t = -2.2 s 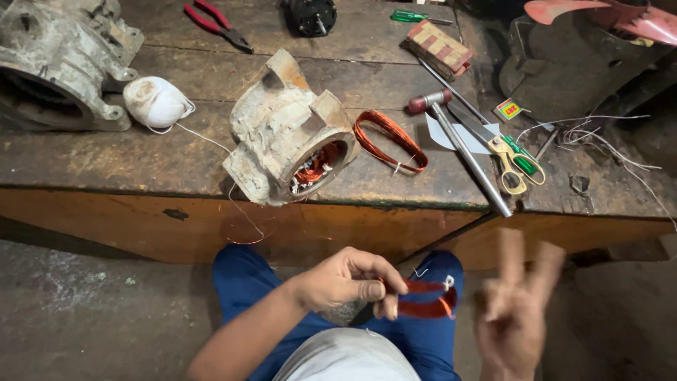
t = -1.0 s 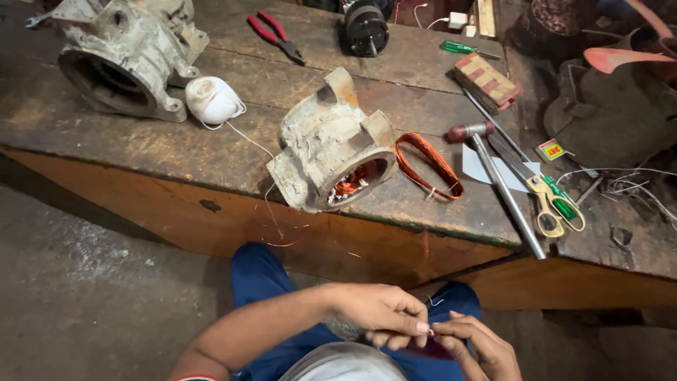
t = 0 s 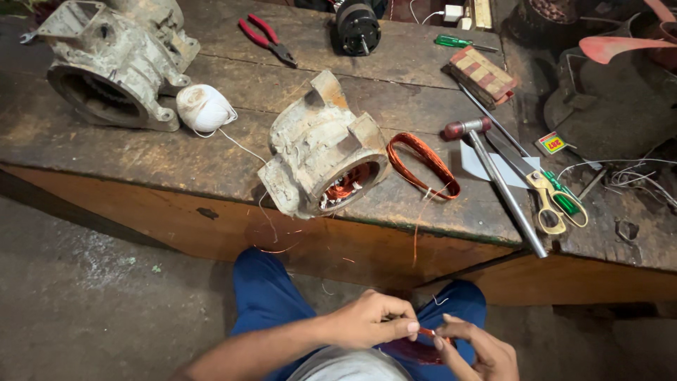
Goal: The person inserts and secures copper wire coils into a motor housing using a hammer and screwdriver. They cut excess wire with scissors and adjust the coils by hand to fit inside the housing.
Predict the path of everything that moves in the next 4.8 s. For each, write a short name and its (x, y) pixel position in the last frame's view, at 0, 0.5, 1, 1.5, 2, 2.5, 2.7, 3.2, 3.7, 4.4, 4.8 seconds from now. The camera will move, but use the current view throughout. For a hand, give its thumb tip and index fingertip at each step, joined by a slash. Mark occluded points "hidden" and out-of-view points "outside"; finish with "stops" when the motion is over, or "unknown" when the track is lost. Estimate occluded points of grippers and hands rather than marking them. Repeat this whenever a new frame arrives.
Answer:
copper wire coil tied with white string: (419, 345) (422, 346) (424, 346) (426, 328) (415, 323) (412, 321) (417, 324) (411, 291) (450, 297) (506, 306) (476, 293)
left hand: (413, 329)/(410, 335) (427, 335)/(418, 352) (422, 324)/(415, 345) (401, 345)/(413, 343) (397, 333)/(408, 330) (402, 330)/(411, 327) (406, 339)/(413, 337) (402, 296)/(410, 294) (408, 303)/(409, 261) (390, 262)/(397, 238) (361, 272)/(353, 258)
right hand: (443, 340)/(444, 333) (435, 339)/(440, 333) (444, 349)/(454, 349) (474, 324)/(477, 313) (424, 317)/(417, 294) (407, 366)/(418, 303) (404, 342)/(414, 300) (406, 301)/(410, 290) (433, 309)/(431, 305) (502, 336)/(474, 325) (460, 312)/(460, 318)

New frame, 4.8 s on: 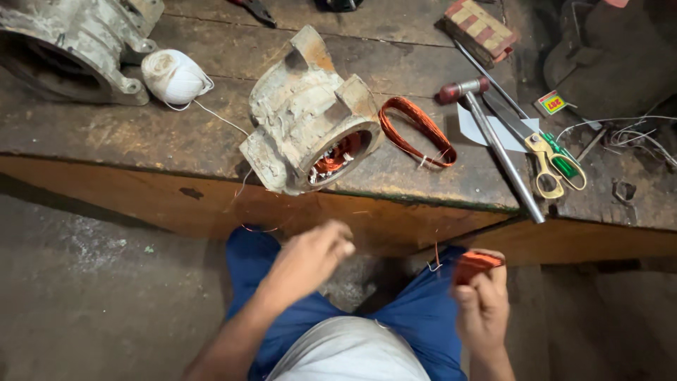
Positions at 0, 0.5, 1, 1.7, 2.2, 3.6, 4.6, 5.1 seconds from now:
copper wire coil tied with white string: (474, 268) (403, 284) (383, 251) (401, 277) (390, 235) (353, 152) (361, 146) (358, 144)
grey motor housing with copper windings: (311, 116) (311, 116) (311, 116) (311, 116) (311, 116) (313, 127) stops
left hand: (355, 250)/(347, 236) (376, 284)/(387, 265) (329, 245)/(334, 239) (380, 279)/(387, 274) (373, 241)/(377, 238) (291, 124)/(310, 89) (326, 107)/(351, 84) (322, 94)/(346, 77)
right hand: (458, 287)/(457, 292) (383, 318)/(403, 296) (440, 299)/(439, 265) (375, 296)/(412, 276) (379, 251)/(396, 249) (342, 167)/(357, 165) (356, 168)/(351, 151) (349, 158)/(353, 143)

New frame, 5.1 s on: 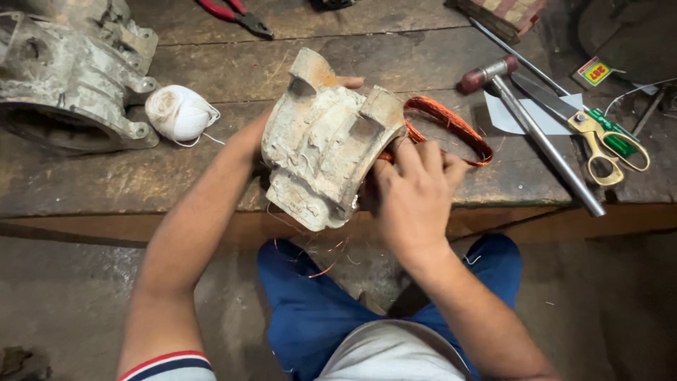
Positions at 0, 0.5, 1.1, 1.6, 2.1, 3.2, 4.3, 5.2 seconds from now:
copper wire coil tied with white string: (385, 160) (392, 159) (392, 157) (389, 156) (385, 155) hidden (370, 160) (378, 157)
left hand: (338, 107)/(362, 80) (332, 97)/(361, 85) (340, 113)/(362, 96) (340, 111)/(360, 93) (341, 108)/(361, 86) (306, 106)/(322, 103) (305, 130)/(315, 105) (298, 109)/(314, 102)
right hand: (377, 177)/(380, 160) (375, 182)/(385, 167) (371, 177)/(387, 164) (373, 180)/(390, 164) (367, 178)/(382, 152) (366, 185)/(379, 162) (384, 193)/(374, 166) (400, 198)/(372, 171)

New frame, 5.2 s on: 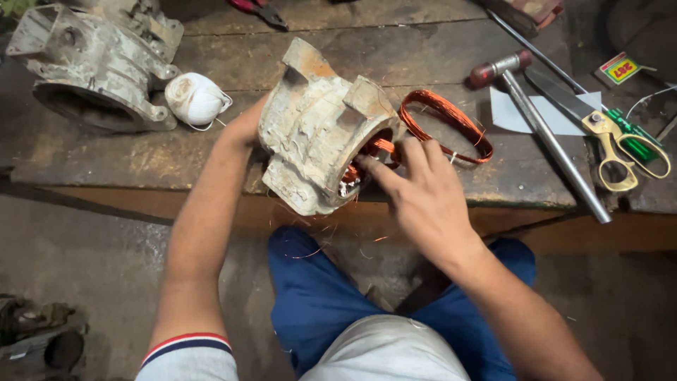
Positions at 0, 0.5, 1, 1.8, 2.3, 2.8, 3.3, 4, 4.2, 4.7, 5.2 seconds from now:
gold-handled scissors: (600, 127) (600, 127) (600, 127) (657, 202) (517, 271) (522, 221) (510, 213) (565, 186) (552, 168) (543, 166) (543, 166)
white insulation paper sheet: (545, 112) (545, 112) (545, 112) (577, 126) (574, 144) (575, 150) (564, 144) (554, 140) stops
small white paper strip: hidden hidden hidden hidden hidden hidden (531, 137) (467, 267) (449, 280) (398, 284) (388, 292)
left hand: (306, 96)/(324, 90) (311, 94)/(323, 84) (302, 117)/(316, 99) (530, 120)/(520, 91) (545, 152)/(548, 134) (540, 164)/(547, 119) (535, 141)/(541, 114) (454, 281)/(456, 268) (430, 291)/(429, 273) (380, 284)/(387, 280) (363, 276)/(371, 278)
right hand: (394, 188)/(367, 159) (393, 184)/(372, 161) (396, 193)/(370, 169) (644, 243)/outside (514, 327)/(490, 313) (510, 259)/(500, 268) (494, 254)/(498, 274) (568, 239)/(604, 226) (563, 233)/(559, 208) (409, 293)/(413, 282) (404, 293)/(407, 286)

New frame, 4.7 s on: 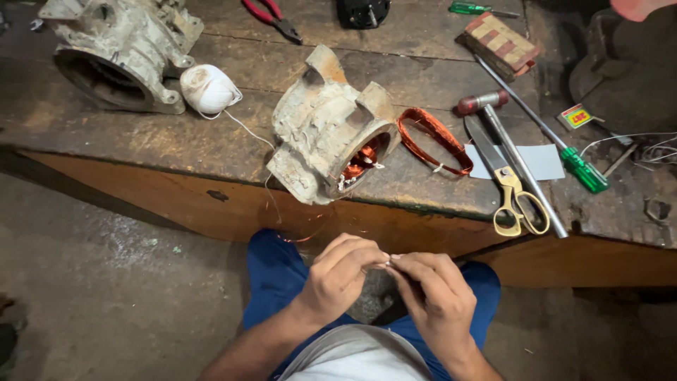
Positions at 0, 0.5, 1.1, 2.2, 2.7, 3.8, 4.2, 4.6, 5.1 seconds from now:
small white paper strip: (387, 260) (377, 267) (362, 167) (364, 163) (364, 161) (365, 160) (365, 159) hidden hidden
left hand: (371, 260)/(379, 252) (355, 253)/(364, 250) (284, 225)/(271, 215) (296, 122)/(308, 100) (247, 102)/(250, 94) (344, 197)/(286, 141) (345, 195)/(289, 140) (348, 195)/(295, 142) (359, 192)/(304, 144)
right hand: (395, 271)/(401, 258) (391, 271)/(395, 261) (375, 182)/(376, 172) (386, 179)/(387, 156) (375, 183)/(367, 162) (375, 180)/(365, 159) (384, 186)/(374, 166) (380, 184)/(370, 164) (438, 171)/(458, 148)

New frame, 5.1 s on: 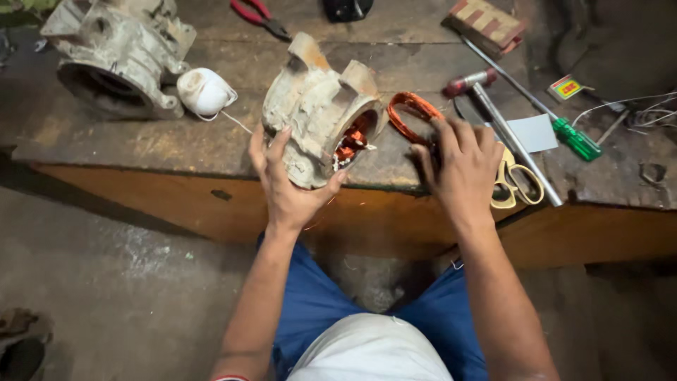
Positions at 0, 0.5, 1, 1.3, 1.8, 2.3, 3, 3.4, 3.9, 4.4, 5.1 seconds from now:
copper wire coil tied with white string: (355, 139) (355, 139) (355, 139) (355, 139) (355, 139) (355, 139) (332, 125) (333, 127) (334, 126) (330, 124) (340, 123)
oval copper wire coil: (420, 121) (477, 124) (479, 128) (482, 125) (479, 124) (464, 123) stops
grey motor housing with copper windings: (320, 112) (311, 93) (351, 94) (343, 99) (341, 104) (333, 102) (335, 101) (332, 103) (333, 103) (331, 101) (332, 107)
left hand: (344, 175)/(284, 131) (315, 138)/(278, 63) (345, 103)/(354, 34) (370, 91)/(364, 21) (357, 101)/(374, 27) (304, 84)/(310, 70) (308, 51)/(328, 54) (304, 53)/(317, 52) (312, 65)/(324, 67) (311, 61)/(325, 66) (308, 58)/(326, 71)
right hand: (419, 149)/(437, 126) (468, 149)/(484, 157) (470, 151)/(487, 154) (472, 149)/(486, 150) (461, 151)/(480, 146) (371, 168)/(365, 147) (367, 139)/(352, 123) (356, 144)/(344, 130) (372, 143)/(354, 130) (360, 141)/(342, 129) (357, 135)/(359, 115)

